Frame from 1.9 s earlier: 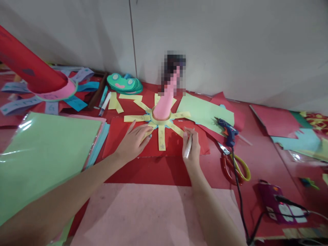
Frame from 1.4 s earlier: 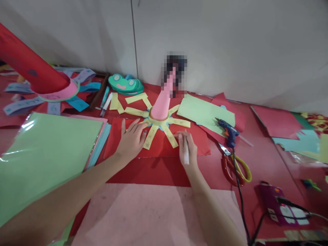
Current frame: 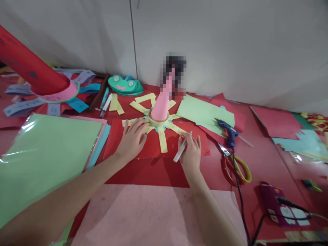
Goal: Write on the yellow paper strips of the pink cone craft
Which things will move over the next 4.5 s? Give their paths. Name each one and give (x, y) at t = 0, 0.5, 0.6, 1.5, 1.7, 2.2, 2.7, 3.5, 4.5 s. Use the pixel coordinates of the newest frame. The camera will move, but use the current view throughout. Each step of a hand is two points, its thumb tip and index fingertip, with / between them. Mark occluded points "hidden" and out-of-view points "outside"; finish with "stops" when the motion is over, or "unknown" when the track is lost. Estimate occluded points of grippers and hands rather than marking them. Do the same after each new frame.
white pen: (181, 149) (179, 146) (179, 146) (179, 147) (180, 146) (180, 146) (180, 146) (183, 154) (174, 155)
left hand: (143, 133)/(150, 125) (150, 136)/(154, 130) (150, 137)/(154, 128) (154, 141)/(156, 127) (156, 148)/(162, 135) (158, 156)/(166, 144) (160, 163)/(165, 161) (160, 158)/(164, 155) (156, 146)/(162, 141)
right hand: (181, 138)/(179, 135) (177, 139)/(178, 134) (177, 139)/(178, 134) (179, 141)/(178, 136) (179, 140)/(179, 135) (179, 139)/(179, 135) (179, 140)/(179, 135) (179, 140)/(177, 134) (167, 143)/(163, 141)

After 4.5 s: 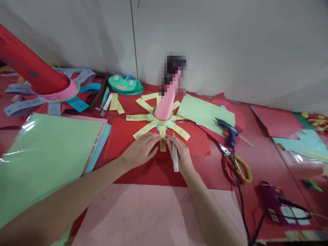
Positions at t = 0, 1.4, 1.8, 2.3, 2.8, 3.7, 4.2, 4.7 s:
white pen: (175, 154) (177, 153) (183, 151) (187, 147) stops
left hand: (156, 145)/(162, 140) (156, 161)/(166, 151) (155, 163)/(166, 153) stops
right hand: (168, 142)/(164, 141) (172, 140)/(169, 139) (175, 138)/(171, 135) (169, 139)/(176, 148) (166, 140)/(172, 149) stops

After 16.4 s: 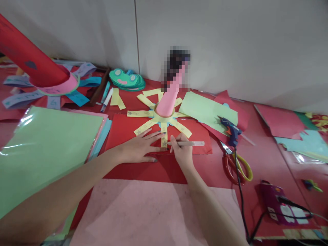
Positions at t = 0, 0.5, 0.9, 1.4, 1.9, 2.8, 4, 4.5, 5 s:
white pen: (188, 143) (187, 144) (187, 144) (187, 143) (191, 142) (190, 143) (181, 145) (176, 147) (171, 149)
right hand: (171, 135)/(177, 145) (172, 135)/(178, 145) (172, 135)/(178, 145) (172, 135)/(178, 145) (176, 133)/(180, 143) (188, 132)/(185, 130) (178, 135)/(173, 132) (172, 138)/(168, 131) (164, 141)/(161, 137)

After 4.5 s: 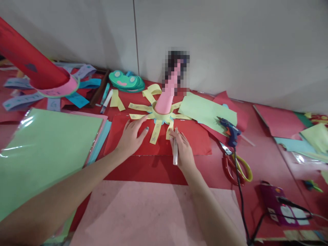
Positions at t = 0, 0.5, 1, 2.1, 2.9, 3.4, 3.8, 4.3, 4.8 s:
pink cone craft with yellow strips: (165, 102) (162, 102) (163, 102) (163, 101) (164, 106) (164, 111) (163, 114) stops
white pen: (175, 148) (171, 150) (172, 149) (179, 145) (181, 142) (181, 142) (185, 143) stops
left hand: (147, 127)/(149, 117) (154, 135)/(156, 125) (156, 139)/(159, 128) (157, 138)/(158, 125) (158, 146)/(164, 135) (159, 155)/(167, 144) (157, 149)/(166, 143) (158, 149)/(165, 141) (157, 145)/(159, 144)
right hand: (172, 139)/(167, 132) (163, 142)/(161, 138) (164, 141)/(162, 136) (174, 136)/(172, 131) (175, 136)/(178, 130) (175, 136)/(177, 130) (178, 136)/(181, 130) (182, 134)/(186, 129) (181, 134)/(183, 130)

